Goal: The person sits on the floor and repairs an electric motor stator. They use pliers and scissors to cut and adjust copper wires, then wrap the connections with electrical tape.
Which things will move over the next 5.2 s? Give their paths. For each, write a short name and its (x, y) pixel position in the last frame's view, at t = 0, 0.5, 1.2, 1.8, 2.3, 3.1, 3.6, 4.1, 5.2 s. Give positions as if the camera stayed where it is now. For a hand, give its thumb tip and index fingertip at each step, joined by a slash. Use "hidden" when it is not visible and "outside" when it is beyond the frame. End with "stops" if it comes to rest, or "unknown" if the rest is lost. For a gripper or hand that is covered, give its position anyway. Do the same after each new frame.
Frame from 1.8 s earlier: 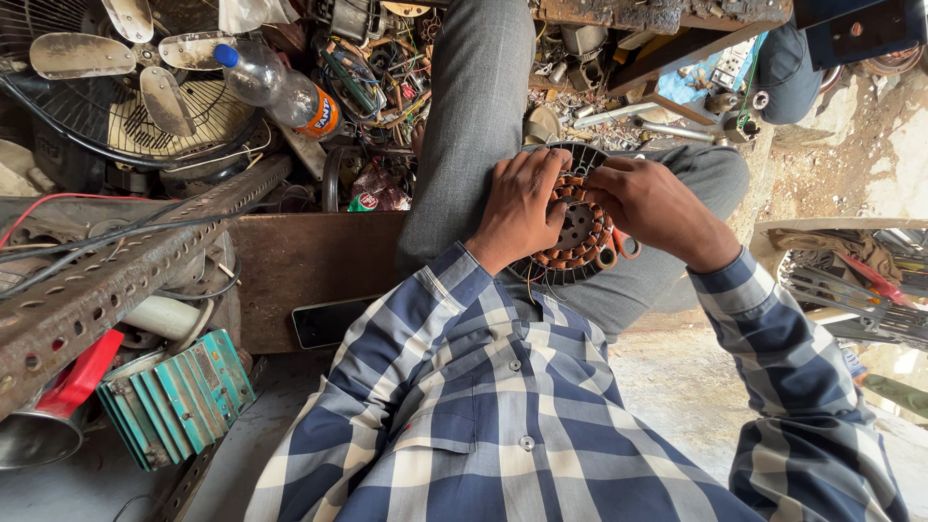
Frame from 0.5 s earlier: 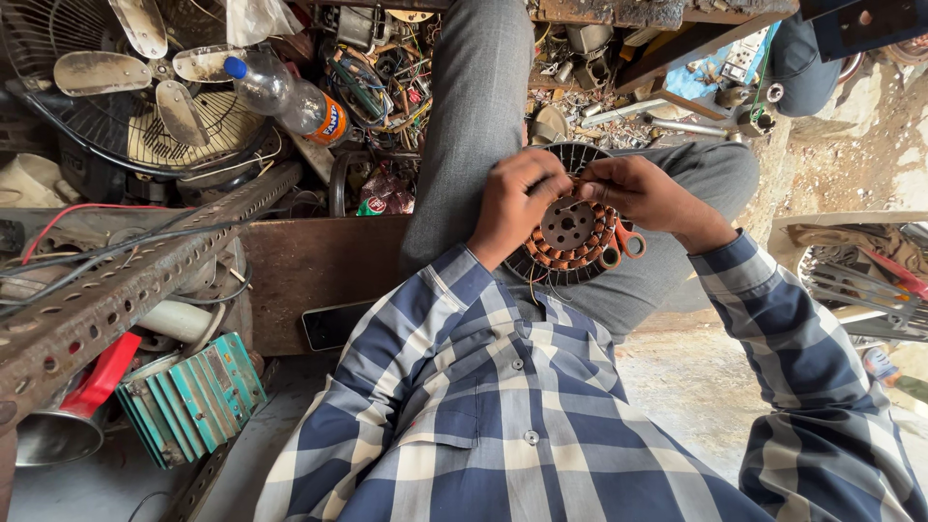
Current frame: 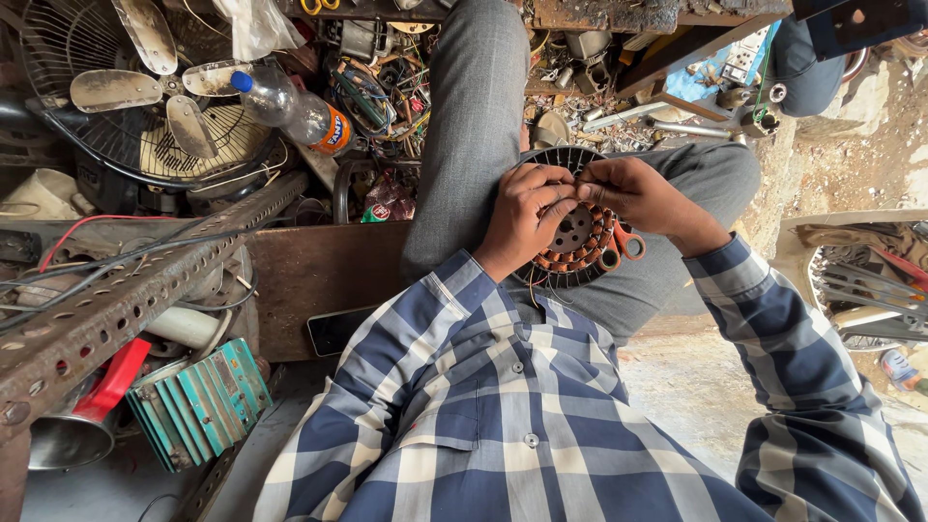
left hand: (579, 203)/(573, 194) (571, 201)/(570, 190) (575, 199)/(568, 188) (577, 197)/(567, 190) (580, 201)/(572, 191) (540, 243)/(545, 238) (555, 284)/(560, 187) (518, 230)/(599, 166) (546, 233)/(560, 210)
right hand: (579, 193)/(589, 201) (578, 196)/(586, 202) (575, 193)/(581, 198) (576, 191)/(581, 196) (576, 191)/(579, 193) (579, 186)/(592, 185) (595, 189)/(596, 176) (606, 224)/(620, 188) (577, 244)/(579, 226)

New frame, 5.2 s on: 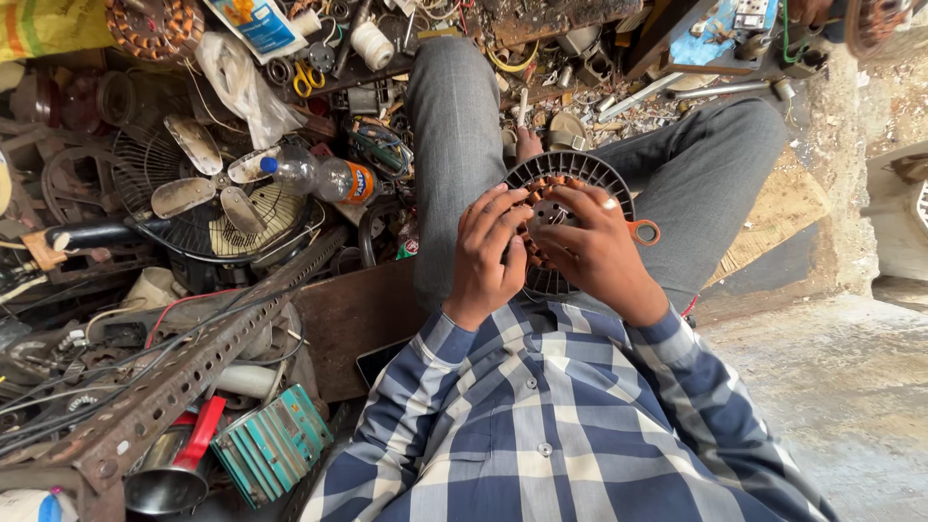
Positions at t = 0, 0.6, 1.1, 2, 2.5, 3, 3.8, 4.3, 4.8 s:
copper-wound motor stator: (552, 220) (564, 222) (567, 223) (564, 216) (539, 200) (538, 213) (581, 231) stops
red-handled pliers: hidden hidden hidden outside outside outside (630, 291) (623, 280) (636, 273)
left hand: (524, 236)/(532, 211) (557, 223)/(553, 216) (561, 217)/(563, 203) (559, 209)/(551, 191) (540, 193)/(532, 191) (533, 214)/(531, 204) (574, 228)/(568, 222) (573, 241)/(570, 216) (573, 234)/(568, 227)
right hand: (559, 241)/(551, 223) (632, 221)/(628, 207) (638, 222)/(633, 210) (651, 169)/(650, 144) outside (655, 55)/(663, 40) (672, 342)/(657, 335) (670, 345)/(650, 336) (663, 309)/(661, 284)

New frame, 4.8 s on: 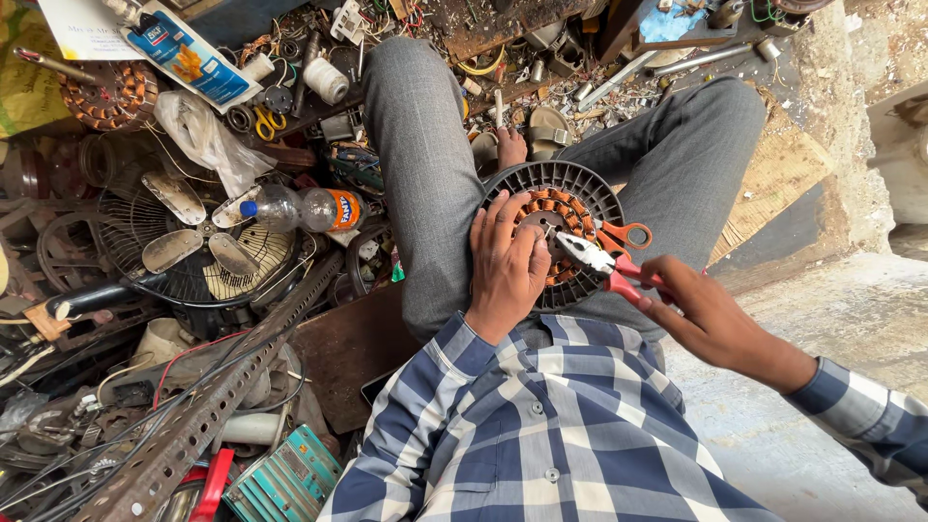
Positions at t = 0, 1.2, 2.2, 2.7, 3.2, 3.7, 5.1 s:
red-handled pliers: (612, 271) (600, 271) (593, 258) (589, 255) (590, 257) (589, 255) (585, 266)
right hand: (643, 305)/(640, 278) (624, 288)/(600, 271) (622, 273)/(597, 265) (615, 262)/(590, 248) (616, 267)/(595, 253) (609, 261)/(590, 256) (602, 322)/(611, 314)

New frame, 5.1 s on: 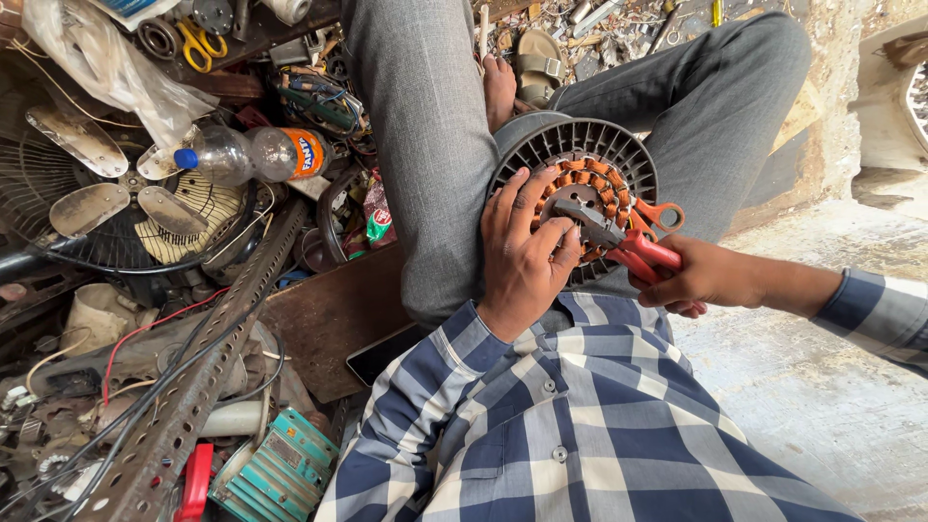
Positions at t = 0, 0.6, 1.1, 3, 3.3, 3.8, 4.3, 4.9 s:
copper-wound motor stator: (580, 209) (577, 210) (574, 211) (569, 214) (569, 221) (538, 272) (574, 256) (575, 214)
red-handled pliers: (621, 244) (628, 238) (626, 296) hidden hidden hidden hidden hidden
orange-handled scissors: (650, 216) (650, 216) (650, 216) (650, 216) (650, 216) (648, 232) (660, 235) (674, 239)
left hand: (576, 232)/(565, 228) (563, 240)/(556, 237) (261, 236)/(263, 248) (554, 287)/(617, 154) (570, 282)/(628, 186) (534, 425)/(585, 234) (528, 237)/(612, 209) (497, 224)/(525, 187)
right hand: (639, 307)/(646, 296) (658, 301)/(645, 287) (649, 323)/(610, 290) unknown

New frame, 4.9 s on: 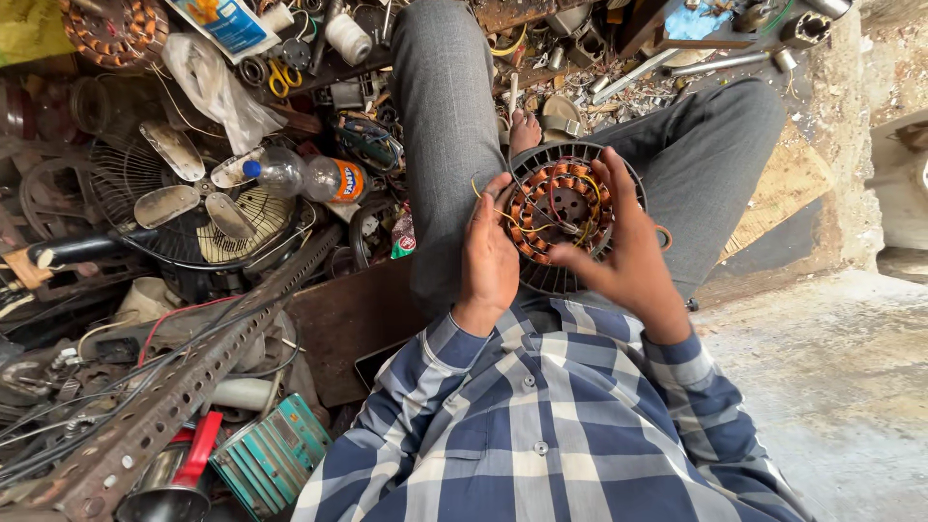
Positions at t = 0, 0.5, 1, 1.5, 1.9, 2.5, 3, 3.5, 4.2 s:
copper-wound motor stator: (560, 213) (568, 215) (576, 217) (577, 215) (574, 218) (574, 215) (578, 218) (575, 217) (570, 220)
orange-handled scissors: (655, 236) (655, 236) (655, 236) (655, 236) (655, 236) hidden hidden hidden (636, 242)
left hand: (483, 199)/(511, 176) (543, 222)/(521, 176) (560, 216)/(572, 181) (590, 232)/(596, 218) (585, 239)/(587, 220) (586, 243)/(577, 232) (586, 247)/(583, 234) (584, 244)/(581, 232) (554, 220)/(548, 215)
right hand: (552, 252)/(614, 153) (641, 230)/(632, 244) unknown

